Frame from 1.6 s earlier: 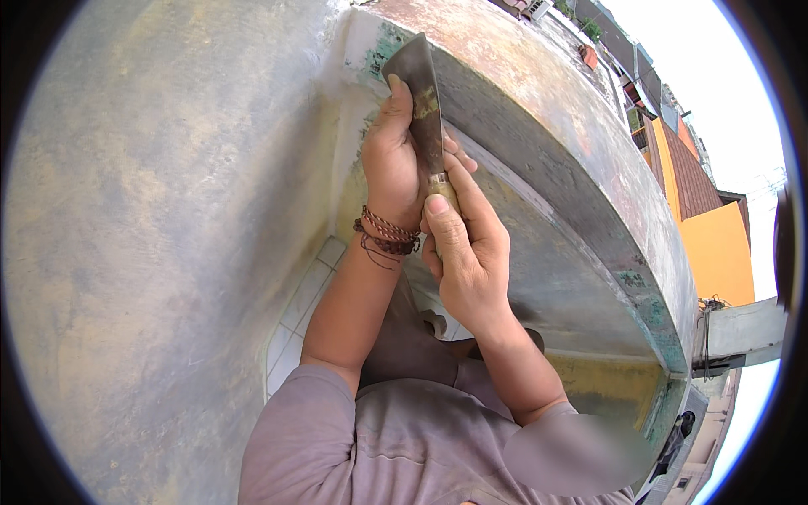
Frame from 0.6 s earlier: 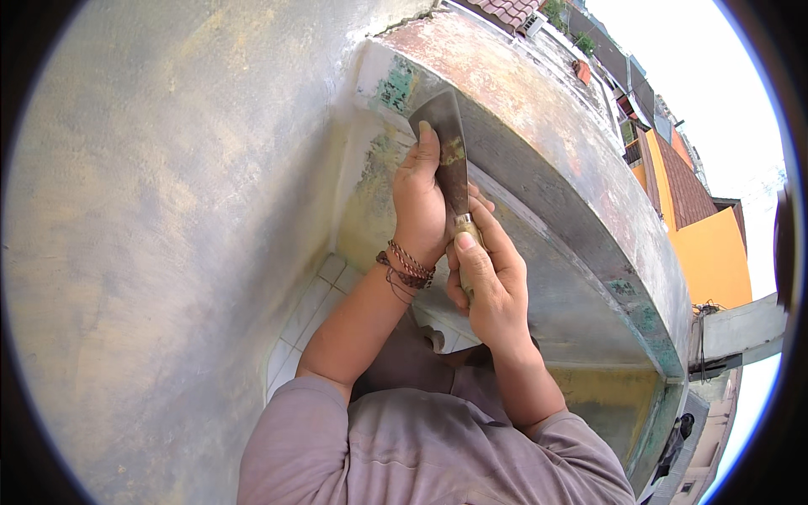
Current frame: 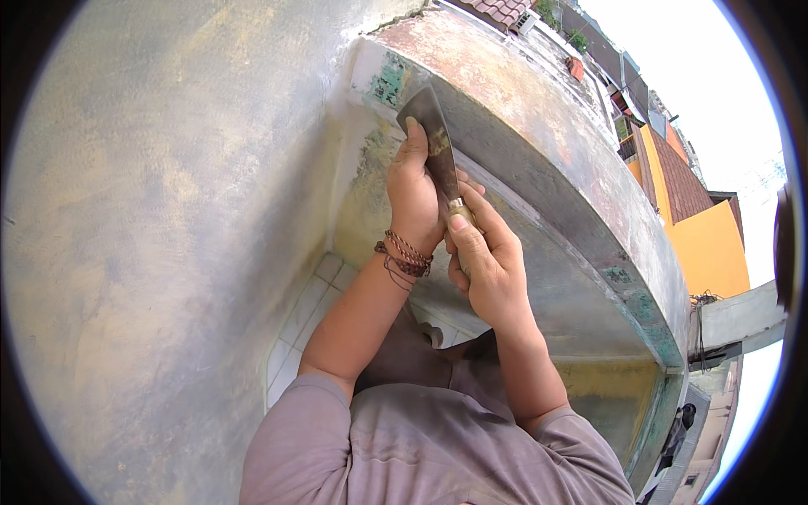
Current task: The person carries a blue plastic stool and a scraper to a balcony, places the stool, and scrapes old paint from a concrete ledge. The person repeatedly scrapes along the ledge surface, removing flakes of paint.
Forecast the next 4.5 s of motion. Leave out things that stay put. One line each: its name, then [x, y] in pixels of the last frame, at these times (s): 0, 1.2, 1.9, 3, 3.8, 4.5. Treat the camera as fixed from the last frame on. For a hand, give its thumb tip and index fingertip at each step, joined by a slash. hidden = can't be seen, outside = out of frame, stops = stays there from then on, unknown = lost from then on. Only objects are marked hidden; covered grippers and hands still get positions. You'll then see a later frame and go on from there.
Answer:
metal paint scraper with wooden handle: [446, 179] [642, 368] [670, 331] [683, 333] [676, 323] [680, 342]
left hand: [402, 117]/[442, 148] [611, 160]/[595, 120] [594, 168]/[576, 123] stops
right hand: [454, 215]/[449, 186] [651, 361]/[653, 352] [699, 404]/[696, 376] [713, 408]/[711, 373] [708, 392]/[698, 353] [703, 420]/[701, 377]

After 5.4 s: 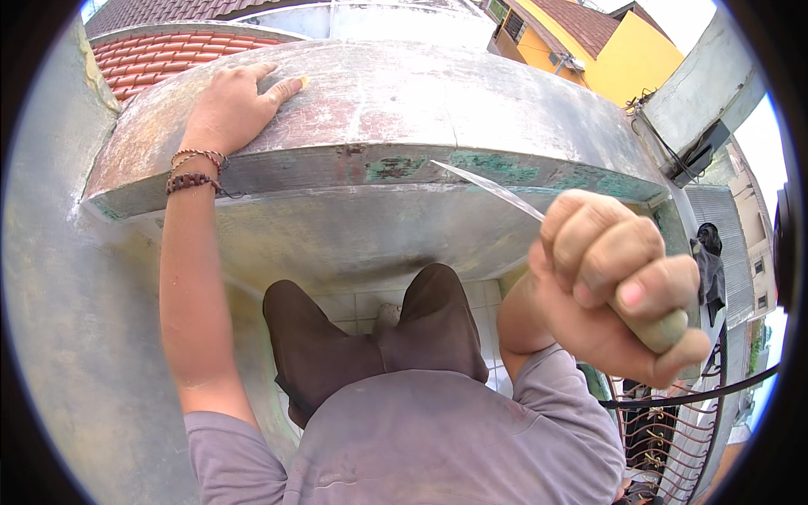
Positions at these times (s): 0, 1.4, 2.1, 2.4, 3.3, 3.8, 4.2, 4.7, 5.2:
metal paint scraper with wooden handle: [530, 212] [486, 195] [530, 222] [542, 223] [537, 219] [515, 210] [538, 213] [522, 215] [495, 211]
right hand: [691, 350]/[617, 281] [664, 333]/[570, 257] [702, 289]/[633, 284] [700, 323]/[632, 321] [666, 318]/[593, 302] [656, 318]/[586, 302] [666, 307]/[607, 299] [663, 326]/[602, 315] [631, 326]/[566, 304]

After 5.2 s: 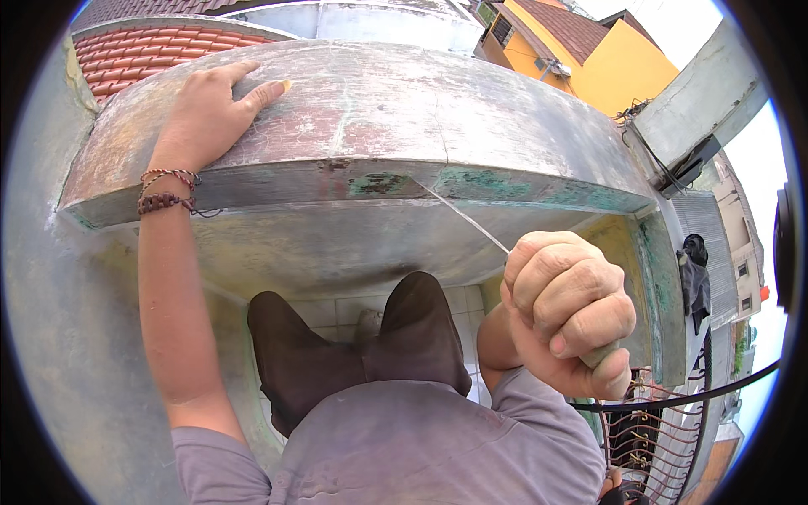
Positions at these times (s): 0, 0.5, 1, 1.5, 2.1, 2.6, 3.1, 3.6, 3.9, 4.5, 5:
metal paint scraper with wooden handle: [497, 244] [514, 240] [524, 254] [468, 241] [484, 249] [469, 244] [530, 265] [458, 232] [497, 240] [485, 238] [475, 240]
right hand: [630, 369]/[565, 343] [641, 370]/[576, 343] [651, 384]/[588, 360] [628, 335]/[557, 328] [628, 330]/[572, 325] [613, 320]/[555, 314] [651, 379]/[594, 361] [640, 377]/[563, 348] [652, 364]/[581, 339] [649, 330]/[584, 324] [629, 325]/[562, 320]

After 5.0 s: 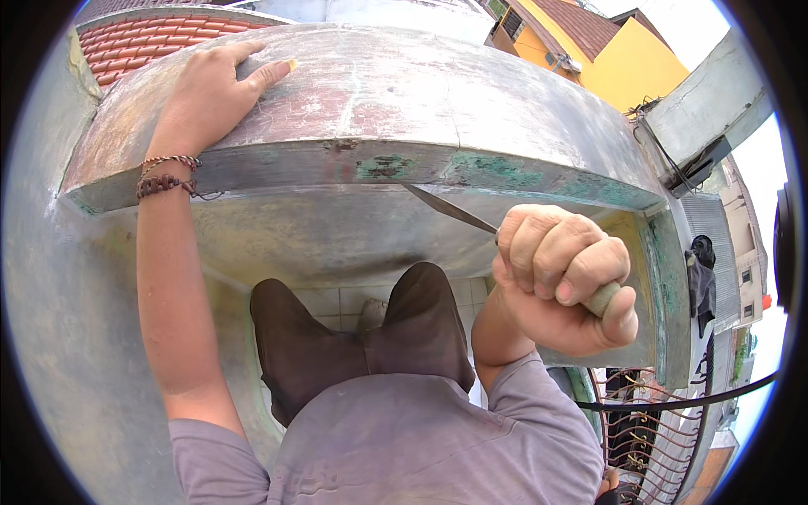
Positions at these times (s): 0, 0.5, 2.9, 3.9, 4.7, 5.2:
metal paint scraper with wooden handle: [487, 227] [508, 227] [516, 242] [530, 230] [522, 231] [513, 231]
right hand: [644, 324]/[575, 315] [654, 323]/[588, 314] [642, 350]/[573, 332] [657, 329]/[590, 310] [660, 347]/[591, 325] [667, 343]/[596, 320]

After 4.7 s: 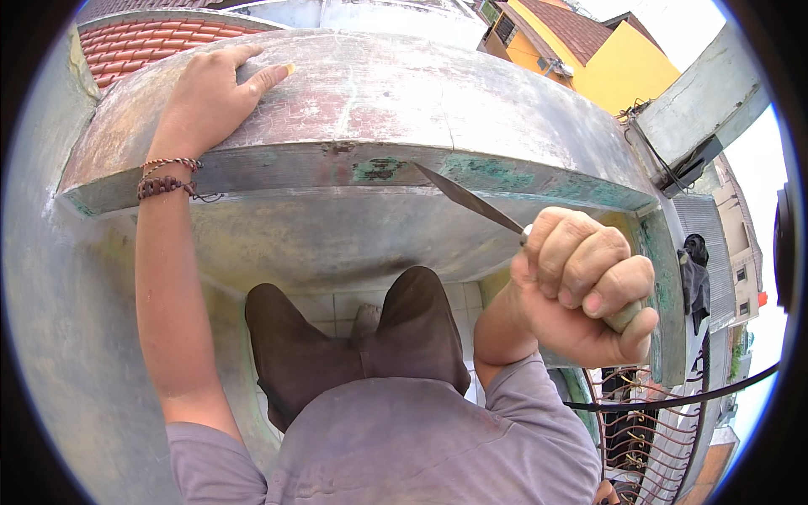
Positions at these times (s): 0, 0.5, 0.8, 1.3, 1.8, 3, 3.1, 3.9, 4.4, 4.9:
metal paint scraper with wooden handle: [508, 223] [499, 223] [481, 225] [483, 223] [509, 221] [519, 223] [496, 224] [505, 224] [506, 226] [492, 229]
right hand: [650, 330]/[580, 311] [657, 325]/[585, 306] [642, 327]/[565, 306] [647, 307]/[573, 297] [658, 293]/[596, 285] [658, 297]/[597, 292] [653, 289]/[592, 286] [656, 303]/[586, 292] [648, 298]/[581, 288] [628, 355]/[557, 322]

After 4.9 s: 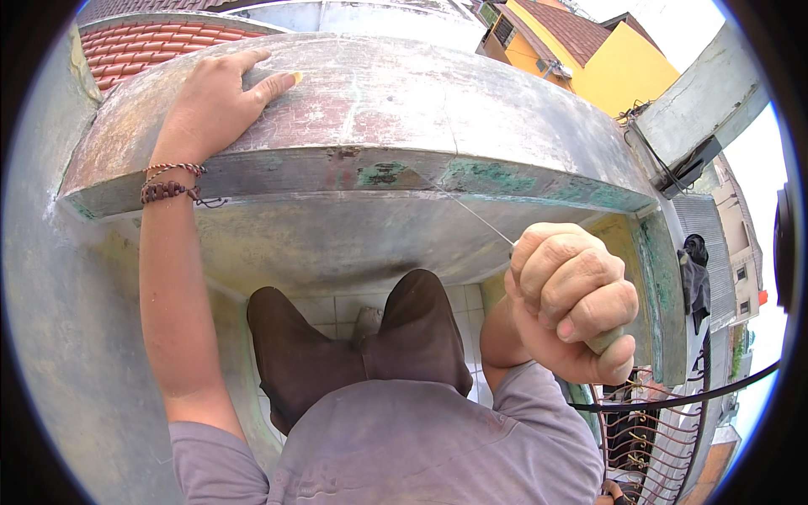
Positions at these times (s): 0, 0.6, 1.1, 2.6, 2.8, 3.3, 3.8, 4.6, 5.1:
metal paint scraper with wooden handle: [502, 236] [510, 235] [516, 230] [436, 305] [454, 311] [472, 298] [422, 260] [427, 253] [457, 255]
right hand: [632, 357]/[564, 327] [640, 378]/[568, 337] [630, 364]/[559, 324] [416, 301]/[426, 302] [462, 306]/[472, 288] [469, 350]/[453, 320] [420, 289]/[395, 286] [423, 284]/[397, 288] [474, 289]/[462, 255]

